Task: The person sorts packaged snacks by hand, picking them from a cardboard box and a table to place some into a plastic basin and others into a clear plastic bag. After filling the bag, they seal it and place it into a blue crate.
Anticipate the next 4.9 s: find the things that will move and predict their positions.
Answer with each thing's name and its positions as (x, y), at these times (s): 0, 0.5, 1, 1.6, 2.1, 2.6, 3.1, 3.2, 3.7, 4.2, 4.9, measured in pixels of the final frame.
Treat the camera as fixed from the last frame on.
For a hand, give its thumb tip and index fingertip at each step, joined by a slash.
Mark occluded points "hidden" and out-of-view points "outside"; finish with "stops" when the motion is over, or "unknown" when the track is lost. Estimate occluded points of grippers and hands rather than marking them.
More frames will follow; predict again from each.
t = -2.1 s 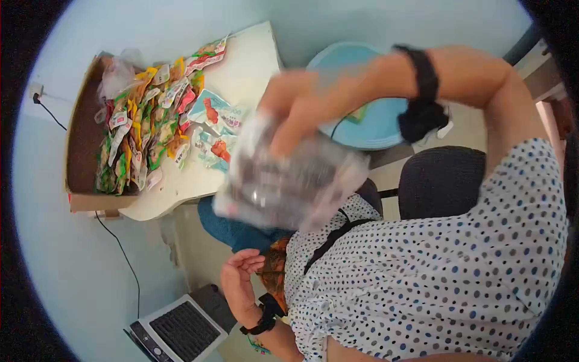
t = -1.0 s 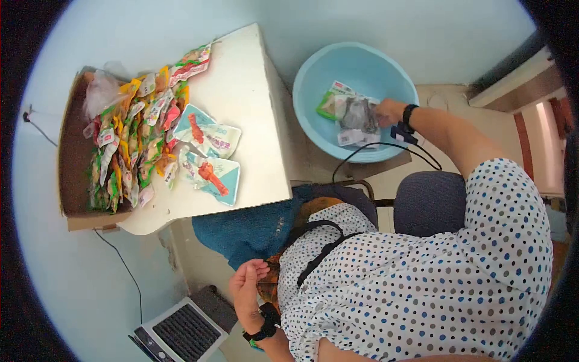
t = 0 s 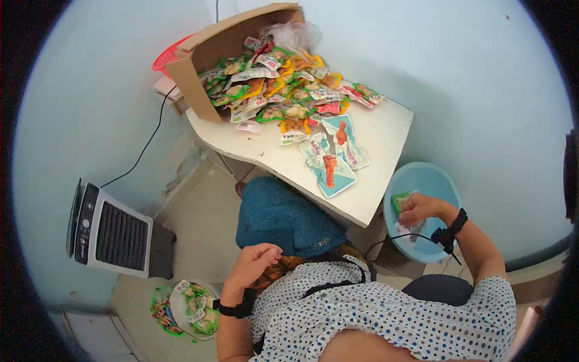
clear zip bag with red seal: (300, 37) (300, 37) (300, 37) (304, 39) (305, 48) (268, 197) (276, 237) (283, 238) (275, 233) (267, 228) (270, 230)
left hand: (274, 249)/(280, 252) (266, 249)/(269, 248) (259, 240)/(264, 241) (254, 232)/(260, 233) (257, 234)/(263, 234) (199, 234)/(230, 219) (240, 260)/(258, 258) (249, 261)/(260, 258) (215, 239)/(211, 233) (198, 237)/(197, 223) (196, 244)/(228, 229)
right hand: (402, 219)/(404, 223) (283, 146)/(271, 145) (285, 66)/(283, 58) (296, 57)/(303, 50) (313, 38)/(307, 28) (306, 181)/(298, 143) (300, 213)/(286, 186) (307, 209)/(294, 180) (322, 231)/(306, 218) (312, 228)/(286, 212) (309, 234)/(285, 201)

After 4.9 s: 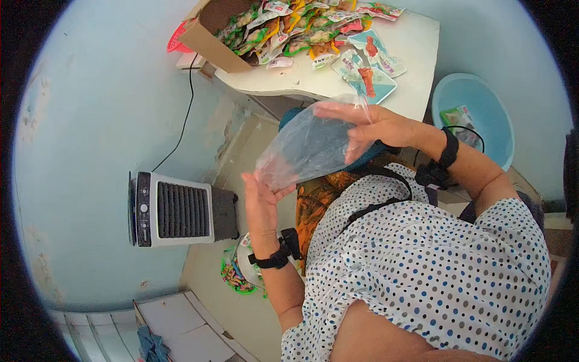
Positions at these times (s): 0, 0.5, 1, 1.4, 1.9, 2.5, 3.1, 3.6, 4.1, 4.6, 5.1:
clear zip bag with red seal: (312, 143) (313, 160) (294, 164) (295, 152) (292, 155) (298, 171) (292, 174) (295, 152) (293, 155) (297, 136) (277, 135)
left hand: (239, 173)/(272, 156) (270, 171)/(270, 170) (237, 163)/(244, 157) (265, 168)/(278, 163) (261, 177)/(275, 178) (256, 171)/(260, 173) (242, 169)/(243, 167) (254, 179)/(257, 184) (247, 182)/(251, 192) (306, 161)/(285, 146) (277, 157)/(269, 142)
right hand: (351, 137)/(321, 110) (350, 153)/(316, 130) (341, 157)/(314, 138) (338, 147)/(315, 105) (340, 122)/(320, 94) (338, 150)/(317, 127) (343, 183)/(338, 188) (338, 142)/(325, 143) (336, 133)/(327, 137) (305, 136)/(299, 141) (282, 156)/(275, 153)

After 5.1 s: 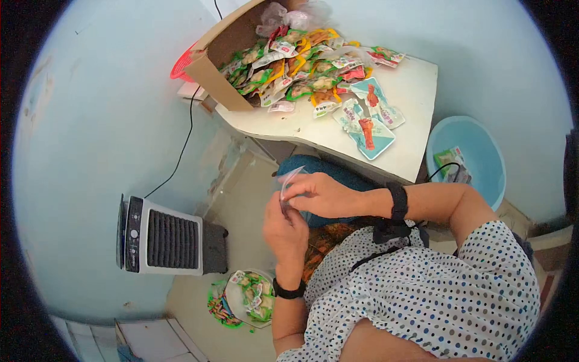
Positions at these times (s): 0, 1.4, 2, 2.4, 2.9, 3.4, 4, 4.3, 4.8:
clear zip bag with red seal: (291, 187) (256, 179) (262, 134) (266, 116) (269, 127) (256, 145) (281, 110) (316, 128) (325, 119)
teal and white drumstick packet: (364, 129) (364, 129) (361, 125) (379, 100) (387, 97) stops
teal and white drumstick packet: (376, 102) (376, 102) (376, 90) (390, 71) (399, 74) stops
yellow-edged snack packet: (325, 101) (325, 101) (325, 101) (325, 101) (325, 101) (323, 104) (353, 98) (389, 111) (413, 122)
left hand: (287, 205)/(280, 190) (256, 187)/(250, 182) (245, 129)/(240, 125) (279, 107)/(276, 103) (288, 112)/(286, 106) (273, 124)/(270, 118) (298, 103)/(295, 95) (349, 119)/(346, 114) (350, 106)/(345, 104)
right hand: (294, 205)/(286, 202) (302, 202)/(300, 199) (374, 143)/(367, 114) (394, 111)/(385, 94) (345, 88)/(341, 82) (342, 104)/(338, 104) (373, 94)/(376, 94) (404, 100)/(404, 93) (426, 106)/(422, 104)

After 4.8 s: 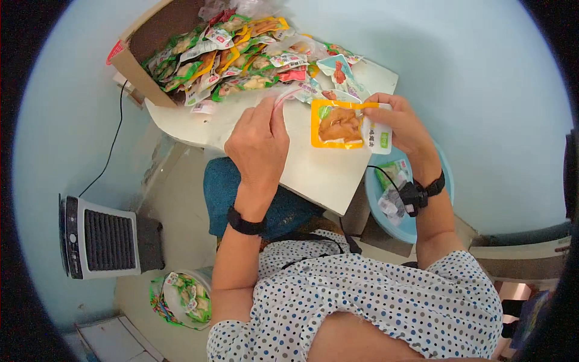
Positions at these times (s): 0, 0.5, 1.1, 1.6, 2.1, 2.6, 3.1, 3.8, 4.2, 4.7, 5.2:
clear zip bag with red seal: (249, 122) (256, 127) (267, 131) (275, 128) (274, 129) stops
teal and white drumstick packet: (326, 94) (326, 94) (326, 94) (326, 94) (326, 94) (326, 94) (308, 109) (333, 132) stops
yellow-edged snack packet: (350, 126) (309, 130) (262, 141) (255, 140) stops
yellow-edged snack packet: hidden hidden hidden hidden hidden hidden (300, 85) (293, 87) (294, 85) (300, 85) (322, 81)
left hand: (278, 107)/(273, 105) (311, 126)/(305, 117) (315, 139)/(312, 127) (318, 142)/(315, 134) (306, 138)/(302, 134) (300, 139)/(296, 136) (304, 142)/(300, 140) stops
right hand: (366, 109)/(362, 107) (334, 130)/(320, 116) (292, 151)/(290, 142) (290, 166)/(286, 157) (340, 107)/(333, 115) (313, 80)/(316, 78) (310, 93)/(311, 86) (306, 95)/(293, 83) (303, 90)/(310, 85) (301, 92)/(318, 88) (325, 71)/(324, 65)

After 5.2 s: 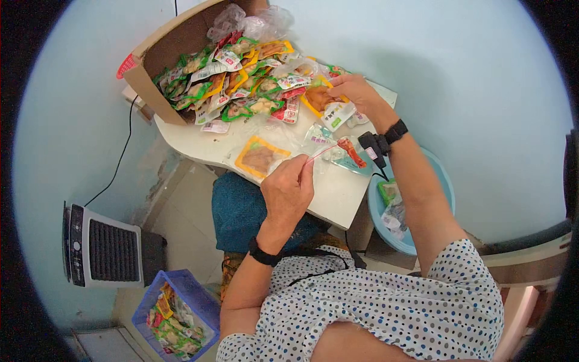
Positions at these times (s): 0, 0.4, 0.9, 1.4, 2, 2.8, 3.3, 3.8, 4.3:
yellow-edged snack packet: (262, 159) (267, 159) (262, 161) (254, 159) (247, 164) hidden hidden hidden hidden
yellow-edged snack packet: (327, 102) (348, 110) (359, 178) (293, 156) (268, 161) (260, 160) stops
crumpled empty clear plastic bag: (301, 68) (301, 68) (301, 68) (301, 68) (301, 68) (301, 68) (301, 68) (299, 65) (320, 58)
left hand: (310, 160)/(306, 158) (310, 159)/(306, 157) (305, 156)/(302, 151) (317, 161)/(315, 149) (317, 164)/(316, 150) (314, 164)/(314, 153) (311, 162)/(309, 152) (315, 169)/(315, 165) (317, 174)/(317, 168)
right hand: (329, 92)/(328, 87) (358, 100)/(352, 91) (375, 169)/(357, 153) (321, 167)/(305, 158) (305, 149)/(294, 148) (296, 174)/(287, 169) (329, 165)/(324, 168) (315, 71)/(309, 62) (327, 56)/(324, 51)

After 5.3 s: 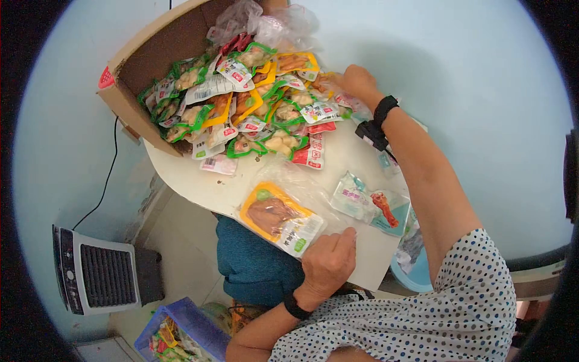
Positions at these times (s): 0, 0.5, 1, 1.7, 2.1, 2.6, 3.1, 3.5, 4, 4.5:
clear zip bag with red seal: (291, 208) (291, 209) (291, 208) (291, 211) (294, 217) (314, 229) (323, 222) stops
yellow-edged snack packet: (281, 219) (281, 220) (279, 220) (279, 220) (281, 223) (303, 237) (309, 230) (308, 231) (306, 240) (299, 241)
yellow-edged snack packet: (326, 86) (325, 82) (325, 81) (330, 65) (350, 41) (411, 227) (387, 240) (383, 232) (377, 239) (329, 209)
left hand: (351, 240)/(351, 230) (351, 239)/(352, 234) (351, 242)/(351, 235) (348, 240)/(347, 239) (349, 240)/(347, 240) (357, 240)/(352, 236) (361, 230)/(354, 230) (352, 225)/(346, 229) (359, 233)/(364, 220) (372, 237)/(383, 223)
right hand: (332, 80)/(349, 81) (338, 81)/(336, 76) (323, 79)/(334, 83) (343, 56)/(348, 59) (372, 20)/(373, 21) (410, 207)/(408, 203) (379, 227)/(376, 222) (409, 230)/(389, 219) (398, 239)/(383, 224) (359, 222)/(344, 211)

